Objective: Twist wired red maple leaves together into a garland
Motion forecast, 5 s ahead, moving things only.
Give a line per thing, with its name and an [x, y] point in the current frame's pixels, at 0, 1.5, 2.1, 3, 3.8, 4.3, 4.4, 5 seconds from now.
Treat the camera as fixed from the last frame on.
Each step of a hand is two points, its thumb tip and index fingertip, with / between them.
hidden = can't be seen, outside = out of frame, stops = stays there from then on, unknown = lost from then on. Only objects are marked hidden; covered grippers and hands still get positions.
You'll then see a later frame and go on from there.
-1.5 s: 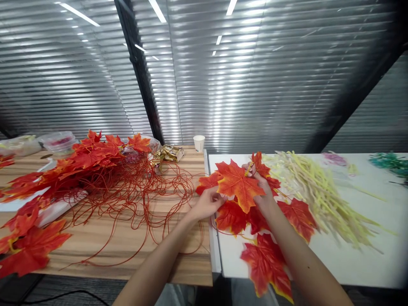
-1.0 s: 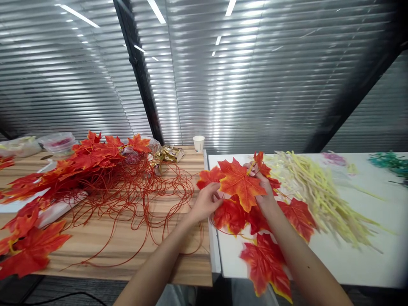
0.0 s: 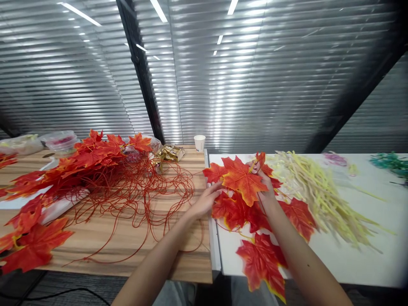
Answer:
left hand: [222, 192]/[227, 188] [208, 178]/[210, 178] [201, 176]/[202, 175] [206, 179]/[209, 178] [214, 185]/[218, 184] stops

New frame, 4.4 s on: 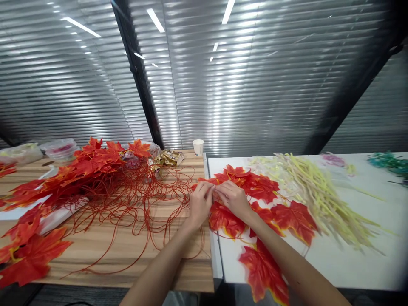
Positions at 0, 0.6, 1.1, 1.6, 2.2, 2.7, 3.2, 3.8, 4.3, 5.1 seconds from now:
left hand: [212, 189]/[216, 188] [211, 191]/[219, 189] [215, 188]/[216, 189] [214, 190]/[214, 189] [213, 190]/[213, 188] [213, 189]/[213, 189] [214, 189]/[213, 189] [216, 188]/[217, 187] [216, 190]/[218, 187] [205, 164]/[202, 158]

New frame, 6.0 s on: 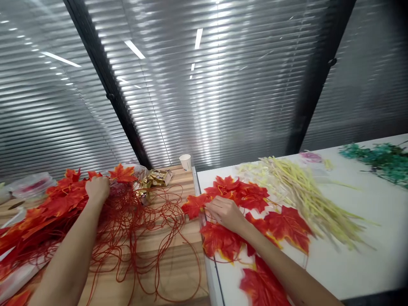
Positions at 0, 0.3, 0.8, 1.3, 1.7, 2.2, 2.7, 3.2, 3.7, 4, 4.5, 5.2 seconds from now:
wired orange-red maple leaf sprig: [102, 161] [98, 155] [186, 202] [192, 211] [198, 217] [196, 218] [197, 218] [198, 219] stops
right hand: [210, 208]/[209, 211] [210, 209]/[209, 212] [211, 208]/[210, 211] [213, 205]/[206, 203] [216, 206]/[205, 204] [217, 208]/[205, 208] stops

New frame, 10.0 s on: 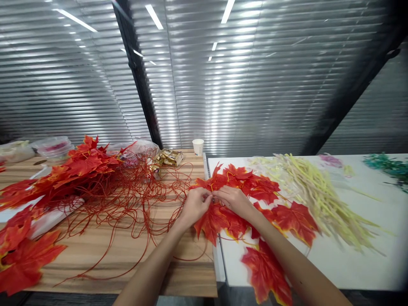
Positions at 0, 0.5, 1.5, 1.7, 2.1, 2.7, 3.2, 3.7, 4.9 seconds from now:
wired orange-red maple leaf sprig: [212, 203] [212, 203] [209, 203] [209, 203] [212, 197] [225, 190] [233, 180] [230, 181] [226, 189]
left hand: [211, 197]/[215, 199] [213, 196]/[216, 198] [213, 194]/[215, 197] [212, 191]/[215, 196] [199, 178]/[202, 181] [185, 177]/[188, 178] [202, 183]/[193, 170] [197, 184]/[194, 171] [199, 179]/[196, 170]
right hand: [218, 198]/[214, 198] [219, 196]/[216, 199] [219, 195]/[214, 192] [219, 195]/[216, 195] [223, 191]/[220, 192] [232, 181]/[230, 181] [238, 177]/[236, 175] [236, 178]/[234, 177] [232, 182]/[229, 178]

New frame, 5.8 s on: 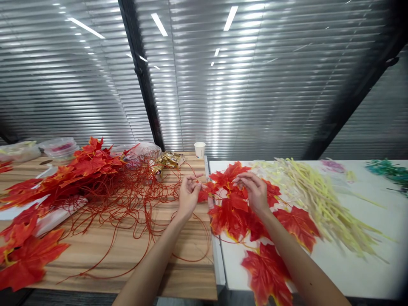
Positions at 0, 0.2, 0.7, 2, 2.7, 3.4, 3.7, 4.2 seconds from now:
left hand: [203, 183]/[197, 180] [205, 184]/[198, 183] [206, 184]/[199, 184] [220, 197]/[218, 197] [221, 204]/[223, 207] [220, 198]/[219, 206] stops
right hand: [243, 180]/[239, 178] [235, 185]/[231, 188] [226, 197]/[231, 204] [219, 193]/[215, 190] [218, 194]/[216, 194] stops

